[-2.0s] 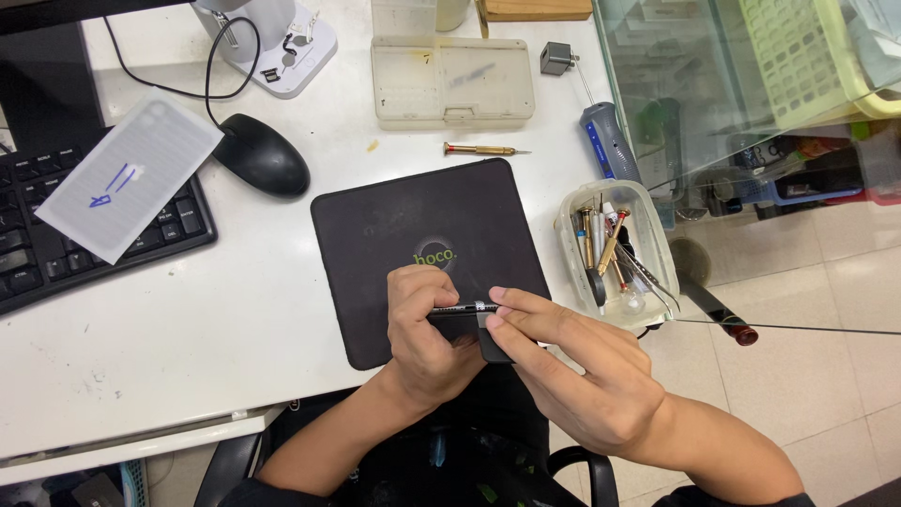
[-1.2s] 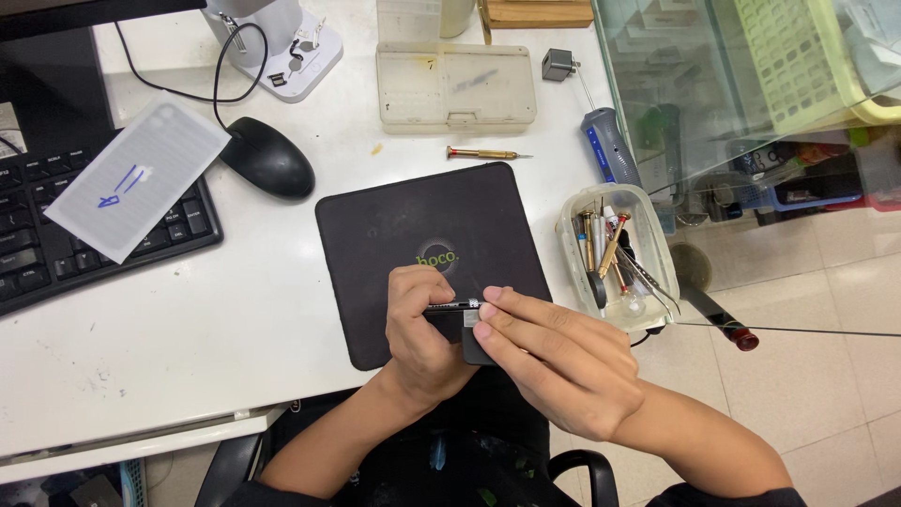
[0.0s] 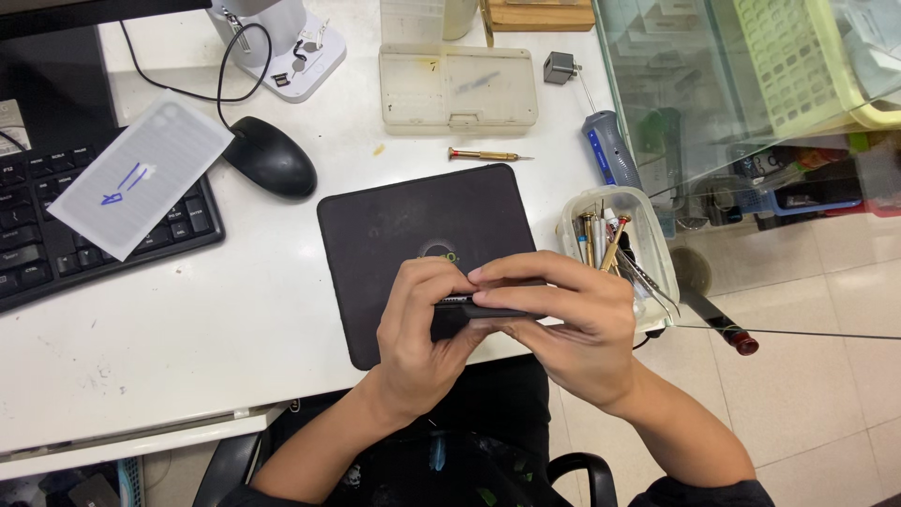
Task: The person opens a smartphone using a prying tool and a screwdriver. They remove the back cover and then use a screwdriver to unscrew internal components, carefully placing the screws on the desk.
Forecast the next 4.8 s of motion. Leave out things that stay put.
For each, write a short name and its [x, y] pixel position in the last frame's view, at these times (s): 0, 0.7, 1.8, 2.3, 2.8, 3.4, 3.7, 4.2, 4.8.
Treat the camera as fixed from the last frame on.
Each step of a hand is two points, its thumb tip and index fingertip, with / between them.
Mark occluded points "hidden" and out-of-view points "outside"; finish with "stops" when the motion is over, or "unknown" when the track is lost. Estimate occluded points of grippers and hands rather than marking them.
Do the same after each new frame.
black smartphone: [453, 310] [460, 311] [462, 318] [462, 320] [461, 323] [464, 323] [466, 316] [473, 301] [478, 302]
black prying tool with metal blade: [501, 313] [488, 308] [495, 309] [495, 313] [492, 316] [495, 316] [501, 307] [503, 293] [507, 292]
left hand: [504, 318]/[471, 282] [475, 307]/[457, 290] [473, 311]/[454, 300] [473, 317]/[457, 306] [469, 318]/[452, 310] [474, 318]/[457, 308] [488, 313]/[422, 282] [494, 302]/[432, 306] [501, 305]/[439, 306]
right hand: [485, 315]/[482, 292] [503, 315]/[482, 268] [501, 324]/[475, 260] [499, 331]/[489, 246] [515, 327]/[497, 236] [500, 332]/[531, 224] [463, 343]/[535, 223] [450, 326]/[522, 209] [468, 328]/[548, 203]

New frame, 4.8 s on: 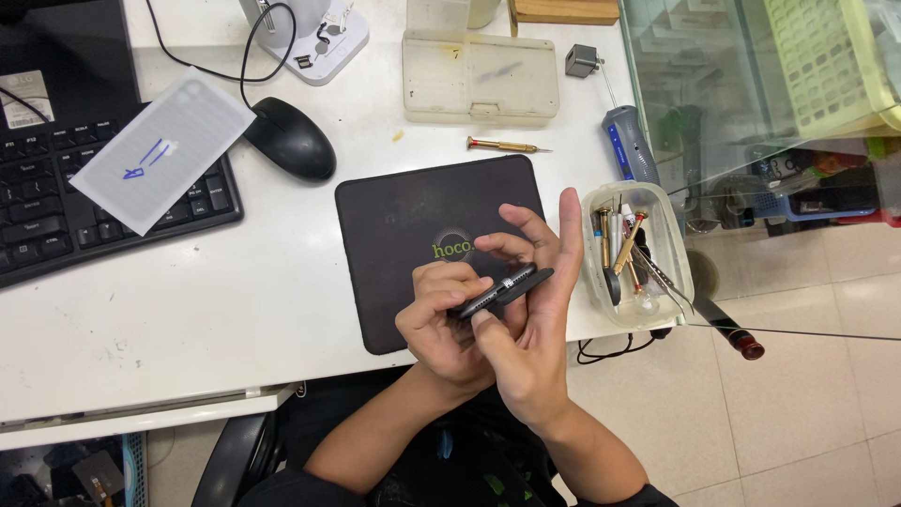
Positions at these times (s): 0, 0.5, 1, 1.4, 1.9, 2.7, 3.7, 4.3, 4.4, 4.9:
black smartphone: [496, 293] [499, 282] [501, 279] [492, 276] [497, 274] [507, 290] [470, 309] [476, 309] [474, 309] [472, 315]
black prying tool with metal blade: [525, 284] [525, 274] [527, 272] [512, 266] [494, 281] [504, 298] hidden [507, 257] stops
left hand: [518, 298]/[458, 295] [484, 320]/[467, 278] [436, 338]/[469, 278] [451, 320]/[462, 272] [474, 300]/[464, 277] [543, 273]/[502, 291] [504, 295]/[454, 307] [499, 287]/[459, 320] stops
right hand: [484, 319]/[570, 197] [451, 303]/[623, 224] [441, 303]/[612, 246] [445, 303]/[584, 263] [470, 320]/[542, 256] [569, 308]/[554, 268] [502, 327]/[516, 233] [500, 323]/[499, 230] [503, 319]/[501, 226] [522, 296]/[498, 219]

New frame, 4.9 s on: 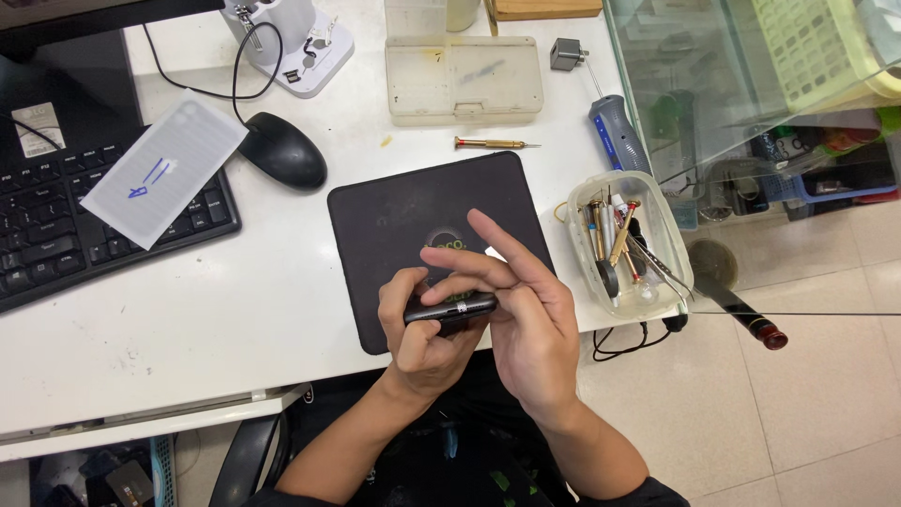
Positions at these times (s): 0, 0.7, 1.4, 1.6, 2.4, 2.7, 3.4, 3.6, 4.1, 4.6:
black smartphone: [452, 308] [454, 300] [448, 291] [447, 291] [453, 257] [448, 301] [427, 297] [429, 287] stops
left hand: [489, 280]/[436, 314] [487, 280]/[434, 300] [461, 304]/[426, 285] [483, 290]/[426, 282] [478, 283]/[426, 218] [431, 340]/[445, 245] [442, 352]/[418, 231] [438, 339]/[428, 233] [440, 328]/[428, 230] [436, 335]/[429, 234]
right hand: [499, 288]/[472, 213] [514, 289]/[487, 205] [502, 271]/[467, 207] [495, 272]/[461, 212] [520, 286]/[532, 199] [462, 337]/[446, 232] [447, 369]/[455, 265] [448, 359]/[451, 271] [445, 349]/[442, 264] [450, 354]/[444, 268]

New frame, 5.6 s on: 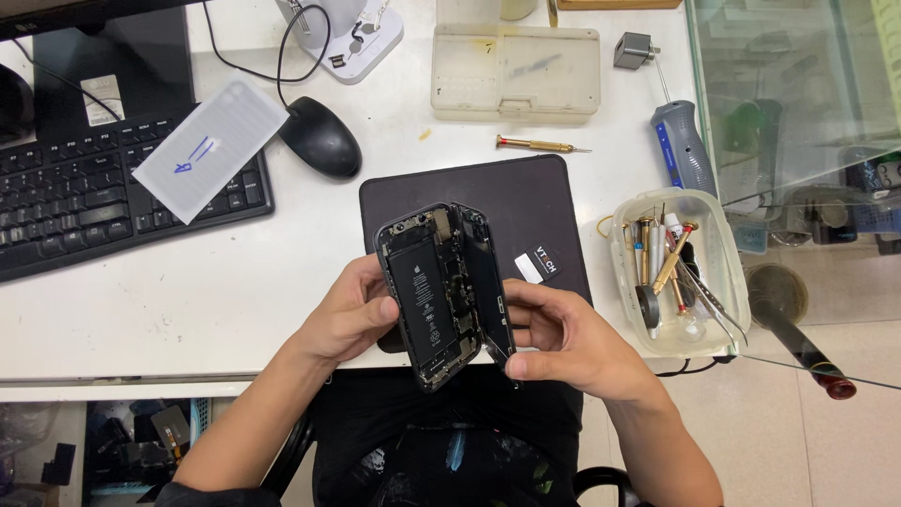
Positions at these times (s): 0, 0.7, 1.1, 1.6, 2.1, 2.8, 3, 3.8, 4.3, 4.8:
black smartphone: [445, 296] [430, 294] [438, 281] [427, 284] [453, 276] [466, 275] stops
black prying tool with metal blade: [538, 263] [538, 263] [537, 262] [535, 259] [557, 267] [550, 282] [520, 283] [346, 284] [705, 258] [694, 260]
left hand: [396, 303]/[434, 261] [424, 331]/[430, 231] [416, 334]/[400, 243] [403, 325]/[378, 252] [430, 314]/[411, 237] [431, 320]/[433, 216] [431, 333]/[418, 244] [350, 308]/[327, 260] [474, 317]/[472, 264] [479, 318]/[475, 275]
right hand: [509, 366]/[474, 295] [446, 373]/[463, 256] [478, 320]/[459, 227] [521, 274]/[550, 232] [548, 265]/[559, 239] [543, 280]/[551, 254] [514, 286]/[526, 250] [372, 288]/[368, 238] [698, 262]/[726, 230] [715, 315]/[769, 295]

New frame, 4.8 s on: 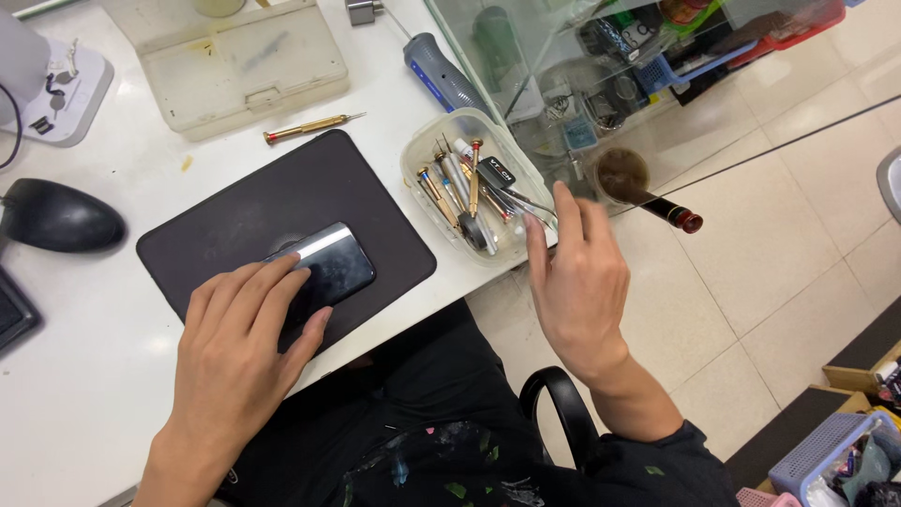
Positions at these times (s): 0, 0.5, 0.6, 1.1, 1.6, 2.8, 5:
black smartphone: [313, 277] [313, 277] [313, 277] [313, 277] [313, 277] [407, 260] [271, 291]
black prying tool with metal blade: [494, 175] [495, 202] [542, 240] [688, 277] hidden hidden hidden
clear plastic tub of tools: [474, 187] [480, 225] [522, 272] [680, 292] [564, 215] hidden hidden
left hand: [323, 313]/[296, 274] [388, 309]/[384, 280] [407, 316]/[406, 291] [485, 343]/[491, 314] [405, 346]/[409, 322] [383, 307]/[377, 225] [237, 280]/[251, 247]
right hand: [531, 217]/[561, 181] [558, 246]/[547, 236] [605, 286]/[592, 255] [728, 322]/[718, 309] [595, 225]/[593, 223] [595, 295]/[592, 272] unknown

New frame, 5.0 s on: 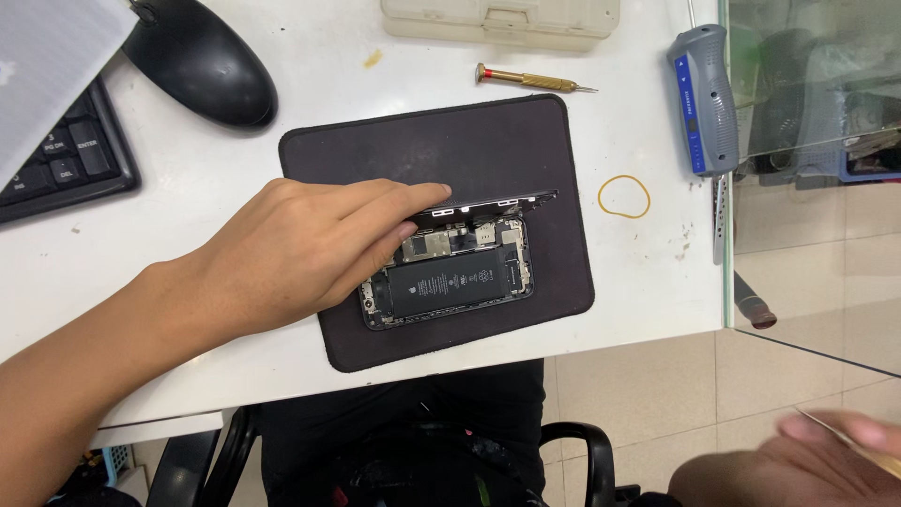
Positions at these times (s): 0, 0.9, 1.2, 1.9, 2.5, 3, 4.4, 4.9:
black smartphone: [448, 268] [424, 235] stops
gold precision screwdriver: hidden [519, 233] [506, 230] [496, 231] [486, 221] [492, 227] [477, 223] [468, 225]
left hand: [408, 235]/[434, 201] [406, 231]/[427, 196] [406, 233]/[425, 198] [411, 228]/[425, 199] [392, 220]/[428, 177] [391, 220]/[428, 179] [402, 231]/[436, 171] [415, 247]/[433, 207]

